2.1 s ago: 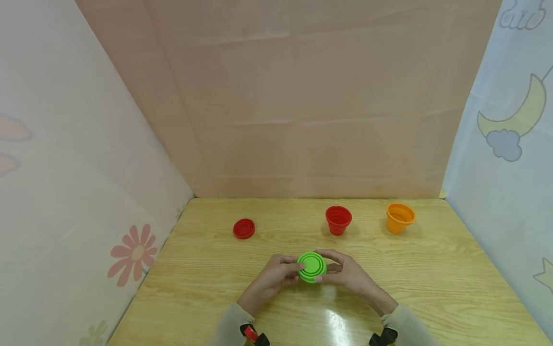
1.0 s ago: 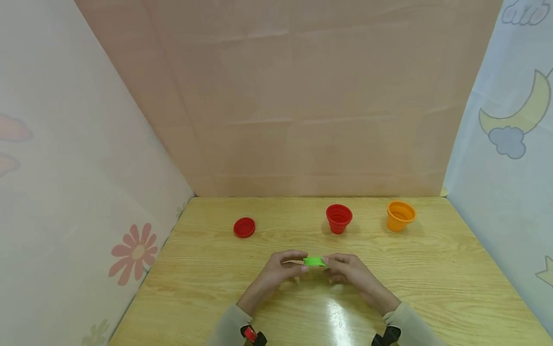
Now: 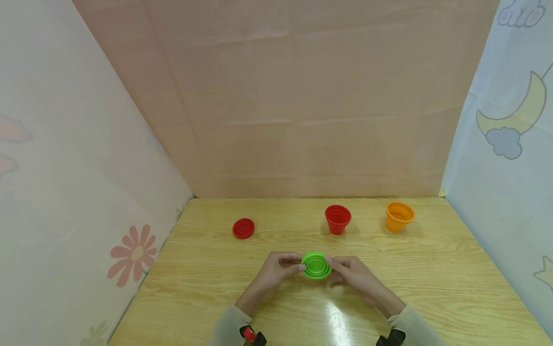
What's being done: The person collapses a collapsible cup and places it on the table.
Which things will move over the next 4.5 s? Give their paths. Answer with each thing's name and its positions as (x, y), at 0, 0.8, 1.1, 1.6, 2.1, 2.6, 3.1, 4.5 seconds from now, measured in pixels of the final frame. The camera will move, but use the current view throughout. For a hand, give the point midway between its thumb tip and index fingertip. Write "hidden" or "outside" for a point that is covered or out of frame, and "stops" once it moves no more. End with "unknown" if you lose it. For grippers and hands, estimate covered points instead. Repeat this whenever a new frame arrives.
green collapsible cup: (316, 265) (315, 269) (314, 269) (315, 271) (307, 263) (295, 248) (289, 233) (289, 230)
left hand: (311, 268) (310, 269) (309, 269) (307, 268) (300, 260) (289, 248) (283, 232) (282, 229)
right hand: (328, 265) (331, 268) (331, 269) (331, 270) (321, 263) (309, 247) (303, 232) (304, 225)

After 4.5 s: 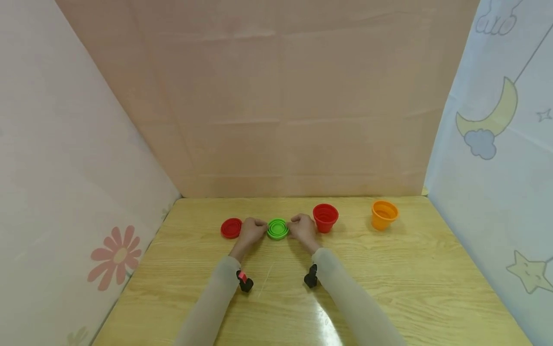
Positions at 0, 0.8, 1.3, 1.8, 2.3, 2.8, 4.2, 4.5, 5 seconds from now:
red collapsible cup: (325, 217) (325, 217) (325, 217) (324, 217) (324, 218) (319, 223) (299, 254) (300, 257) (302, 263)
left hand: (271, 228) (295, 220) (313, 215) (324, 216) (329, 219) (321, 225) (298, 257) stops
right hand: (292, 225) (311, 214) (338, 216) (337, 219) (335, 220) (330, 226) (307, 260) stops

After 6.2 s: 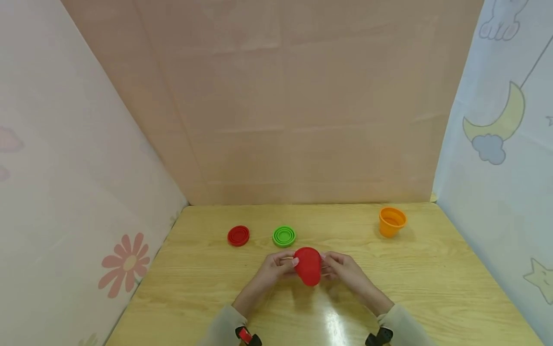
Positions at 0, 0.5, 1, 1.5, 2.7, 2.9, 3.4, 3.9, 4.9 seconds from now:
red collapsible cup: (308, 265) (310, 264) (309, 264) (311, 266) (314, 273) (315, 274) (314, 273) (313, 271) (310, 265)
right hand: (323, 261) (322, 263) (321, 264) (322, 266) (326, 270) (326, 270) (326, 272) (327, 272) (321, 270)

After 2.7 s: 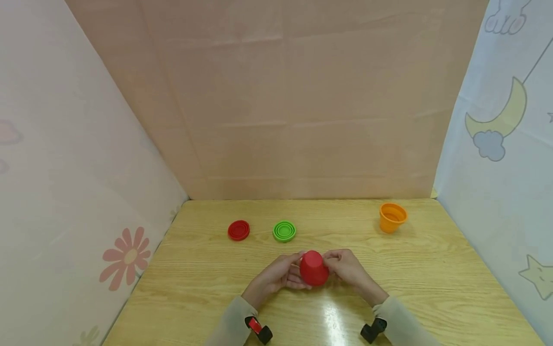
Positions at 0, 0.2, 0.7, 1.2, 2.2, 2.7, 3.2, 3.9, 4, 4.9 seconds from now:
red collapsible cup: (314, 268) (315, 269) (314, 269) (313, 266) (309, 260) (312, 262) (315, 258) stops

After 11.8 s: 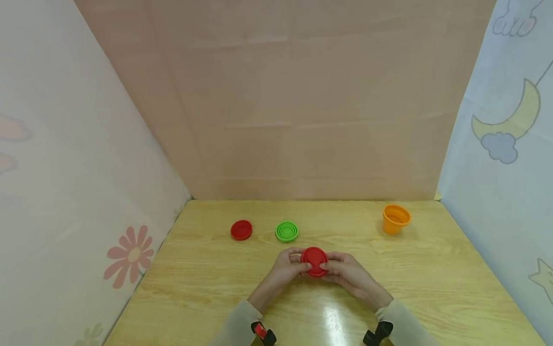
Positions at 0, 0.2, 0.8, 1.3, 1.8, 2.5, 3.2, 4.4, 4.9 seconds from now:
left hand: (315, 263) (314, 262) (315, 264) (315, 265) (317, 264) (316, 266) (313, 265) (307, 253) (312, 254)

